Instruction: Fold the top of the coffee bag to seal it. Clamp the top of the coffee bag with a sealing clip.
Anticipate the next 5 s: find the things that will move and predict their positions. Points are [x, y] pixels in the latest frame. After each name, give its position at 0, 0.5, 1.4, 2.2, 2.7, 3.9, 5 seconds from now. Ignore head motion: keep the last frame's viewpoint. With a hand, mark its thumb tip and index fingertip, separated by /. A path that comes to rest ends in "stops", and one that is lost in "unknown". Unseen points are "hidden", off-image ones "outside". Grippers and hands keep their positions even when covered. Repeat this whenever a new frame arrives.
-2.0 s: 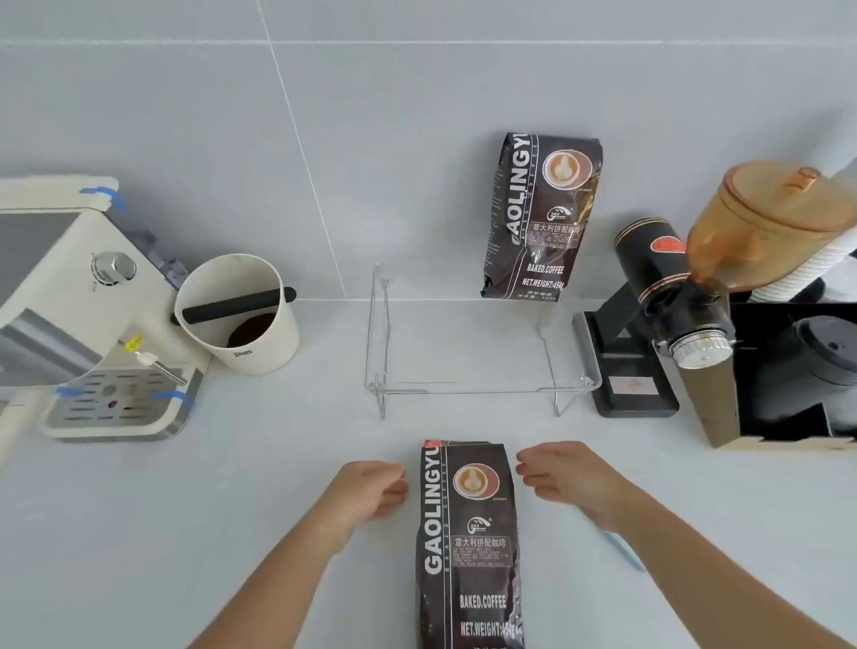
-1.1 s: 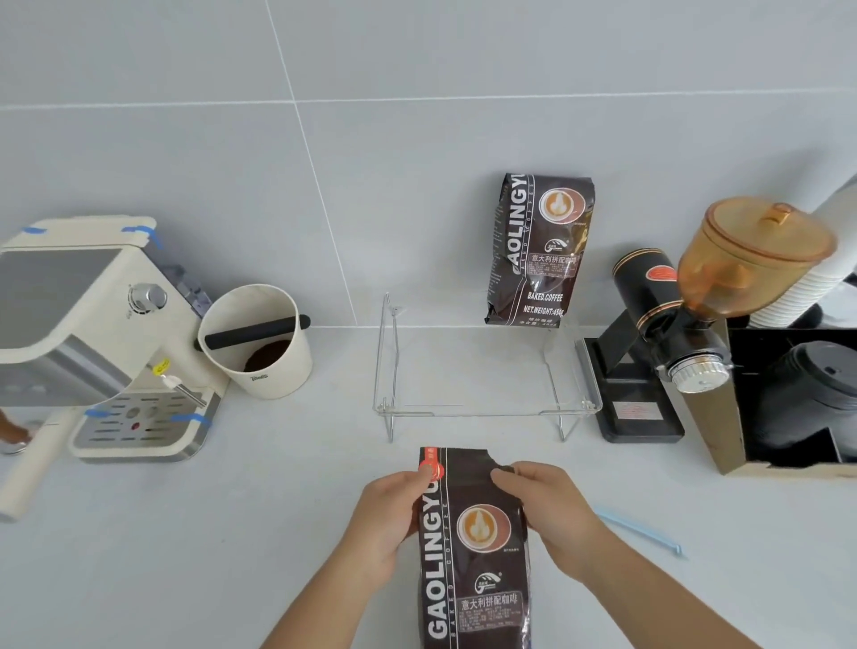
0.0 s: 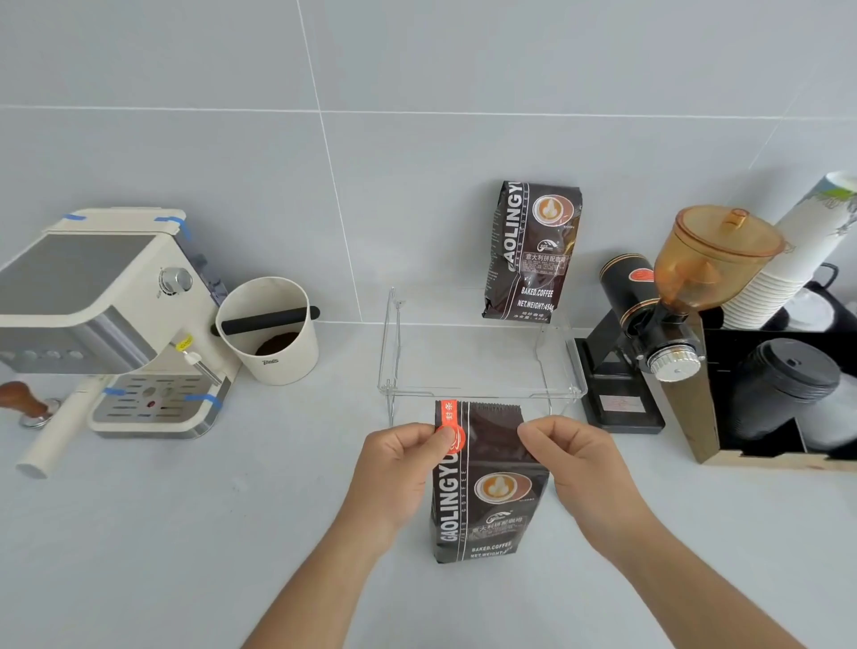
dark brown coffee bag: [486, 488] [479, 495] [478, 516] [480, 524] [484, 516] [488, 514] [491, 502]
light blue sealing clip: [613, 536] [613, 536] [613, 536] [613, 536] [613, 536] [598, 517] [486, 455]
left hand: [452, 429]/[463, 445] [441, 443]/[427, 404] [448, 459]/[454, 464] [456, 483]/[463, 472] [453, 474]/[466, 473] [451, 487]/[462, 474] [458, 466]/[458, 406]
right hand: [520, 429]/[518, 450] [512, 433]/[512, 432] [503, 457]/[494, 461] [500, 491]/[486, 485] [522, 475]/[519, 471] [647, 527]/[649, 541] [551, 436]/[542, 433]

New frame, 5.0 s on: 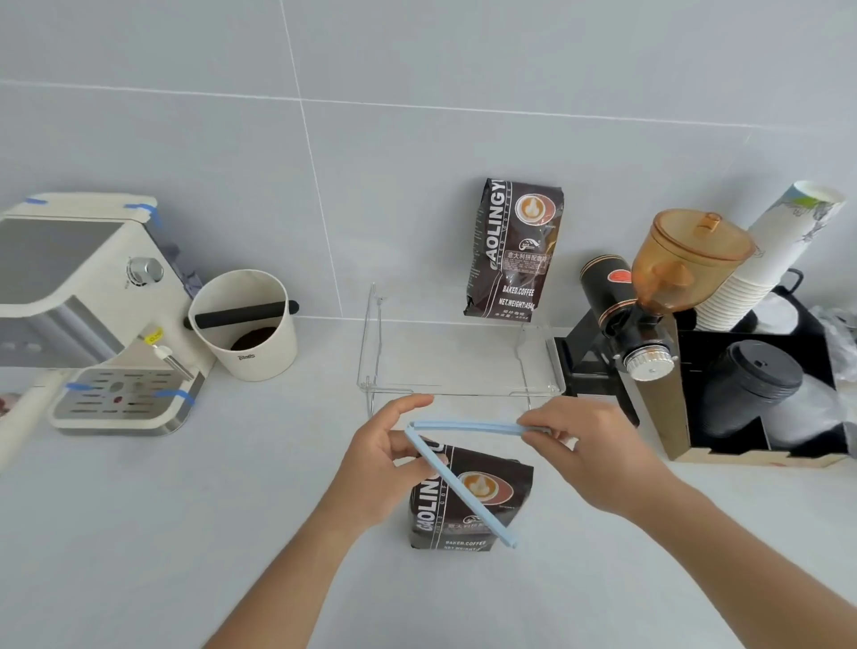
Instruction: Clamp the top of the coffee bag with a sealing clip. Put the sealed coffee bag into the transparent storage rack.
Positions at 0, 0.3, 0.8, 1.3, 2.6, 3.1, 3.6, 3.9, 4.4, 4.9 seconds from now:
dark brown coffee bag: [469, 499] [458, 501] [456, 497] [457, 498] [459, 507] [456, 496] [453, 508] [455, 497] [447, 445] [436, 320]
light blue sealing clip: [465, 452] [454, 461] [452, 468] [461, 456] [480, 463] [460, 449] [459, 474] [461, 455] [454, 384] [439, 243]
left hand: [436, 464]/[437, 403] [423, 467]/[433, 427] [424, 458]/[431, 423] [418, 456]/[427, 424] [460, 456]/[472, 442] [413, 483]/[423, 449] [423, 543]/[418, 490] [419, 528]/[417, 483] [414, 473]/[410, 431] [389, 354]/[393, 313]
right hand: [529, 434]/[520, 430] [507, 443]/[497, 441] [504, 438]/[507, 451] [495, 496]/[495, 416] [510, 470]/[507, 471] [553, 445]/[522, 443] [500, 524]/[486, 491] [493, 523]/[486, 481] [491, 466]/[480, 429] [484, 344]/[470, 305]

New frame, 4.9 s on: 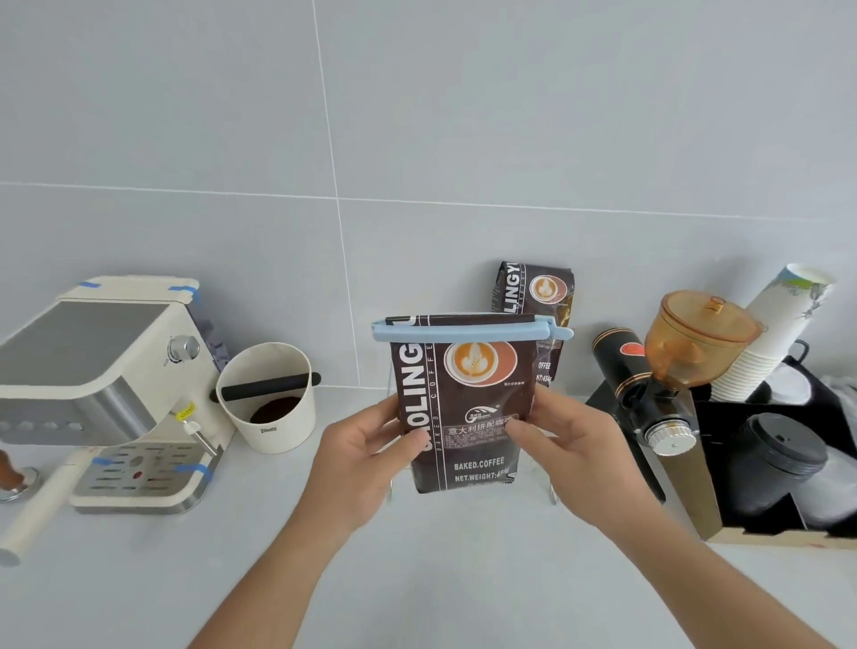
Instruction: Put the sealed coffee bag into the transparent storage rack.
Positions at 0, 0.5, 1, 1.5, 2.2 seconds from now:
dark brown coffee bag: [467, 403] [440, 353] [449, 340] [436, 329] [435, 326]
light blue sealing clip: [470, 331] [442, 293] [457, 289] [441, 274] [438, 265]
left hand: [425, 437]/[426, 395] [410, 377]/[409, 345] [421, 358]/[423, 328] [408, 348]/[405, 321] [406, 352]/[407, 334]
right hand: [515, 425]/[500, 388] [480, 368]/[475, 332] [480, 358]/[474, 329] [458, 349]/[457, 321] [458, 339]/[458, 313]

